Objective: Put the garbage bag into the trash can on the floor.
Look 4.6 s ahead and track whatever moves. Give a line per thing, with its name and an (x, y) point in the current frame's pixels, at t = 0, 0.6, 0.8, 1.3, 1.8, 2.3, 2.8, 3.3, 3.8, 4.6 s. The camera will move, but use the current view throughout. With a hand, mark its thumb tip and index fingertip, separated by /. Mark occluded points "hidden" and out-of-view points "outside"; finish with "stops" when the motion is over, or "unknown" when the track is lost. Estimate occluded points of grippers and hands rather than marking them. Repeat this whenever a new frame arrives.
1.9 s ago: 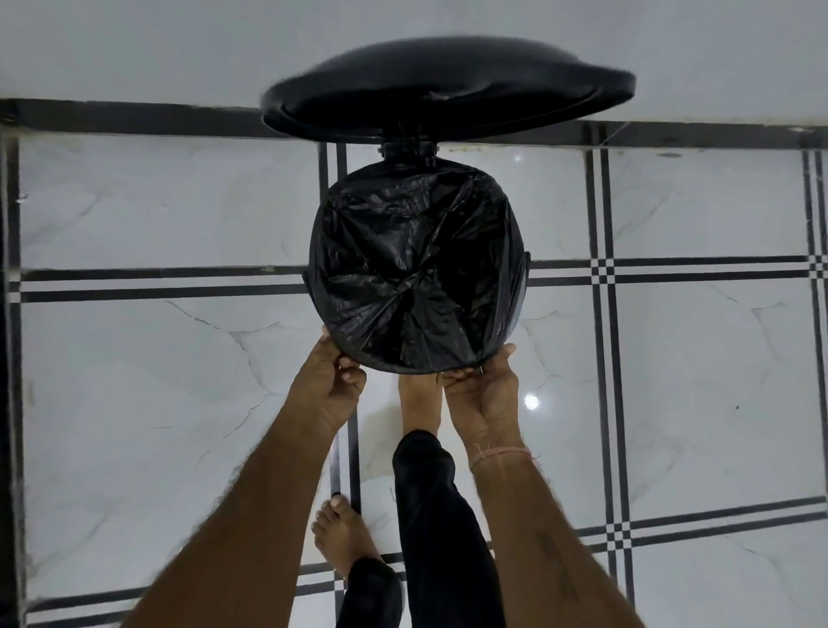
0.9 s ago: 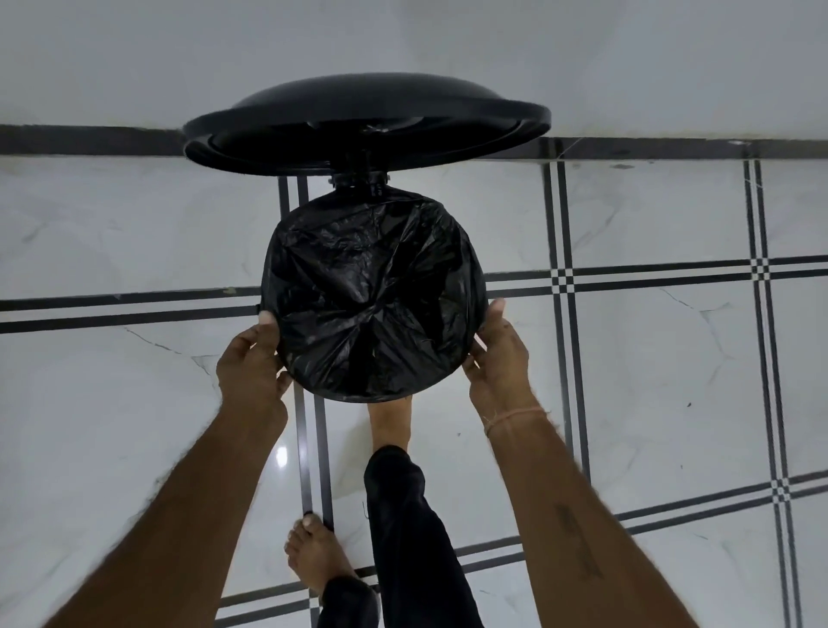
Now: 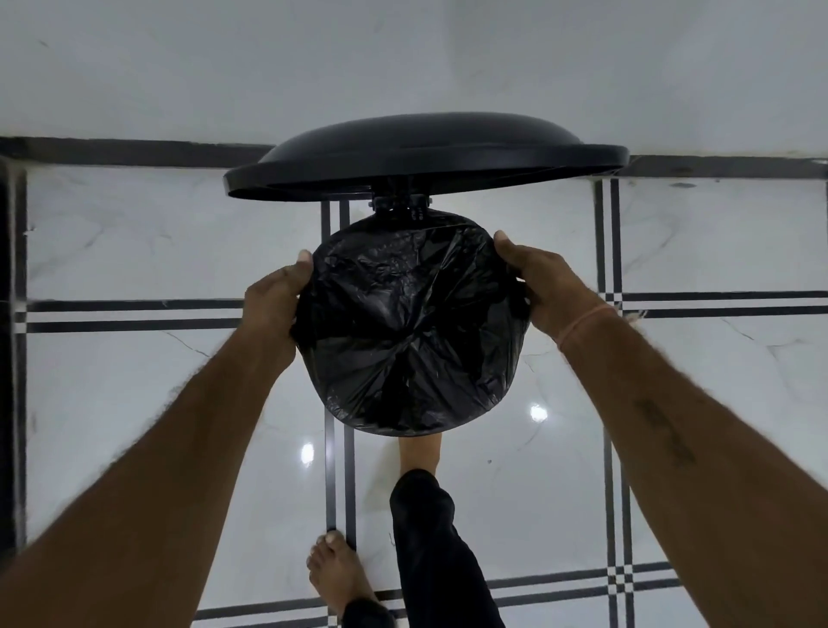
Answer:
left hand: (311, 249)/(324, 270) (307, 275)/(317, 253) (306, 274)/(314, 254) (305, 272)/(318, 253) (303, 271)/(317, 253) (301, 270)/(314, 254) (303, 271)/(316, 255) (302, 273)/(313, 255) (305, 271)/(319, 254) (350, 222)/(350, 238)
right hand: (492, 233)/(481, 259) (356, 360)/(348, 331) (360, 315)/(361, 301) (362, 305)/(348, 282) (378, 305)/(366, 296) (376, 350)/(376, 345) (408, 349)/(404, 340) (348, 322)/(350, 282) (439, 312)/(445, 278) (473, 207)/(475, 229)

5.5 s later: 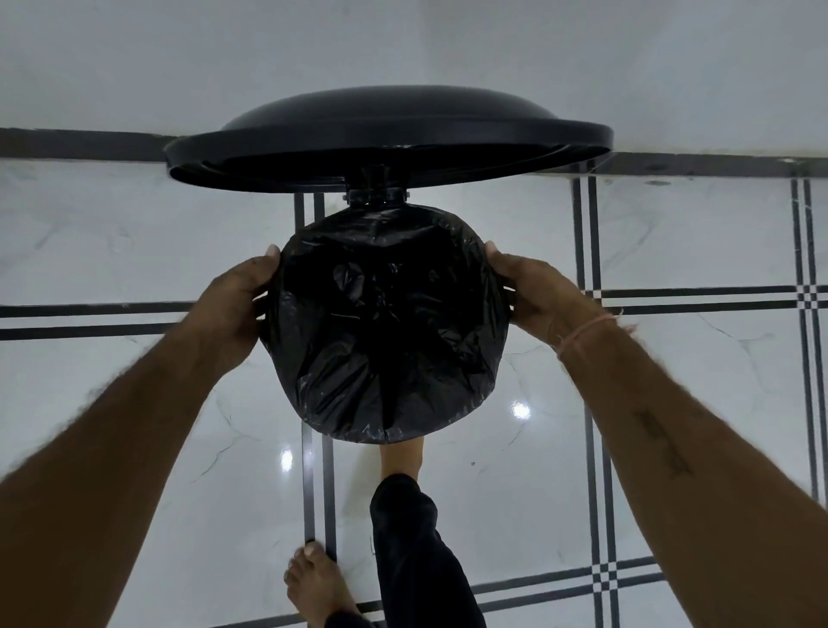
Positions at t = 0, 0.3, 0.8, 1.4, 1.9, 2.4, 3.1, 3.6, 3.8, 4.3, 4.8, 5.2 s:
left hand: (281, 248)/(294, 269) (269, 242)/(299, 269) (265, 258)/(281, 283) (335, 209)/(340, 218) (289, 235)/(308, 244) (267, 280)/(284, 302) (262, 310)/(282, 313) (270, 379)/(318, 380) (290, 400)/(328, 397) (311, 417)/(347, 416) (277, 392)/(311, 380) (277, 389)/(308, 376)
right hand: (484, 246)/(468, 266) (501, 256)/(475, 282) (496, 272)/(462, 296) (418, 211)/(415, 217) (472, 229)/(470, 258) (489, 248)/(458, 274) (508, 322)/(478, 330) (494, 375)/(459, 375) (478, 393)/(441, 391) (442, 421)/(409, 415) (284, 316)/(304, 308) (356, 361)/(365, 341)

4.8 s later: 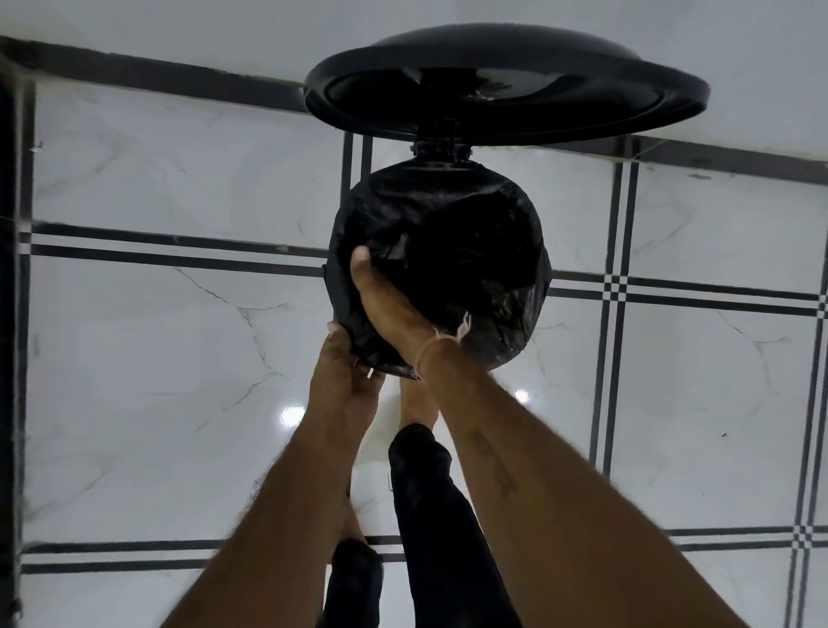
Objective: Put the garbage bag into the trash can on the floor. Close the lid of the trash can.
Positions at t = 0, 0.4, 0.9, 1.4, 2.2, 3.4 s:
round black trash can lid: (505, 85) (505, 85) (505, 85) (505, 85) (505, 85) (447, 278)
left hand: (333, 325)/(360, 320) (334, 322)/(358, 316) (338, 320)/(363, 318) (327, 331)/(365, 327) (335, 318)/(361, 317) (414, 307)/(344, 249)
right hand: (355, 251)/(364, 250) (407, 305)/(412, 290) (425, 331)/(452, 347) (487, 359)/(509, 350) (557, 304)/(516, 305) (513, 289)/(546, 257)

